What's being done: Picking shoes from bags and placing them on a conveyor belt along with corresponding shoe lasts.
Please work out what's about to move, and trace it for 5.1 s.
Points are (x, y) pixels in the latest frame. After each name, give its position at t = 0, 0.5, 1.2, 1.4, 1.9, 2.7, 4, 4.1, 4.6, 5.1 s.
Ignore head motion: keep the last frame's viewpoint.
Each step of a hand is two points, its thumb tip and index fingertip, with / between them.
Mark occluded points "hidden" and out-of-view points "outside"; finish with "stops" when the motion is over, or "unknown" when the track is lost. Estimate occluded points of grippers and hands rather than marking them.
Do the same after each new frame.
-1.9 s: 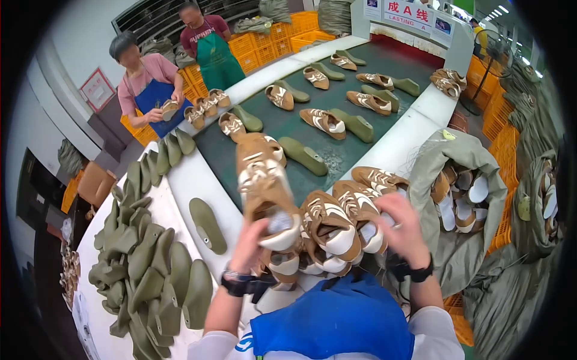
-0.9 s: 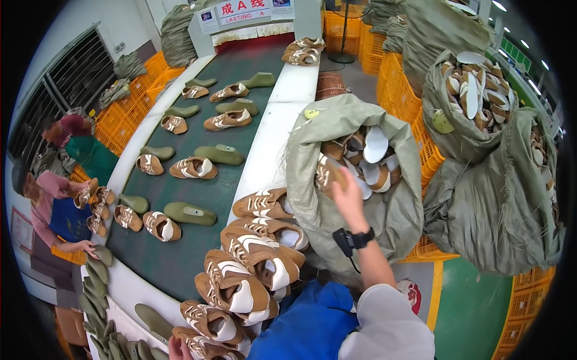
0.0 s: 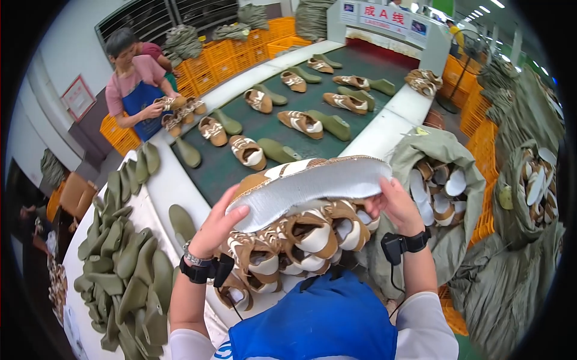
brown sneaker with white stripes: (308, 187) (289, 178) (357, 192) stops
brown sneaker with white stripes: hidden hidden (417, 199) (418, 195) (375, 192) (241, 239) (304, 221) stops
brown sneaker with white stripes: hidden hidden hidden hidden hidden hidden hidden hidden (426, 223) (425, 204)
left hand: (251, 211)/(251, 187) (278, 213)/(255, 175) (340, 231)/(348, 200) (309, 234)/(313, 208) (349, 256)/(349, 205) (189, 261)/(207, 246) (210, 226)/(203, 213) (214, 225)/(208, 211) (211, 227)/(208, 209) (254, 221)/(258, 198)
right hand: (382, 173)/(362, 183) (415, 170)/(410, 167) (412, 209)/(422, 198) (420, 206)/(422, 202) (391, 199)/(380, 187) (293, 195)/(288, 175) (447, 212)/(455, 211) (438, 207)/(441, 207) (420, 223)/(434, 216) (421, 221)/(417, 221)

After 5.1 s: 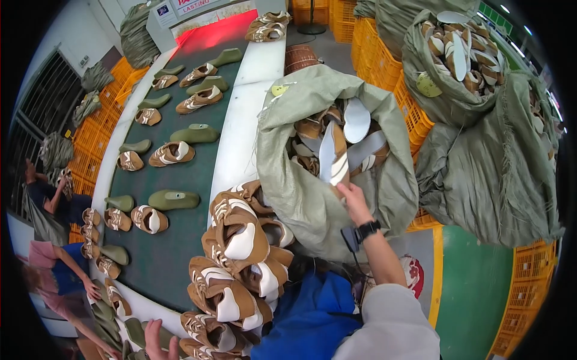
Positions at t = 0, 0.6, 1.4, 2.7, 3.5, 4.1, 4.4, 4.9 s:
brown sneaker with white stripes: (334, 157) (167, 315) (220, 286) hidden hidden hidden hidden hidden
brown sneaker with white stripes: (368, 151) (368, 151) (354, 153) (213, 312) (232, 257) (222, 266) stops
brown sneaker with white stripes: hidden hidden hidden (366, 153) (366, 153) (366, 153) (355, 160) (359, 185)
left hand: (174, 339)/(159, 322) (197, 351)/(175, 337) (154, 345)/(152, 337) outside/(201, 344) (234, 293)/(224, 268) (181, 330)/(175, 316) (182, 321)/(176, 303) (207, 337)/(198, 316)
right hand: (337, 187)/(335, 187) (211, 352)/(196, 346) (353, 139)/(358, 138) (200, 252)/(188, 241) (346, 164)/(345, 160) (324, 171)/(334, 165) (358, 161)/(364, 158) (374, 187)/(383, 174)

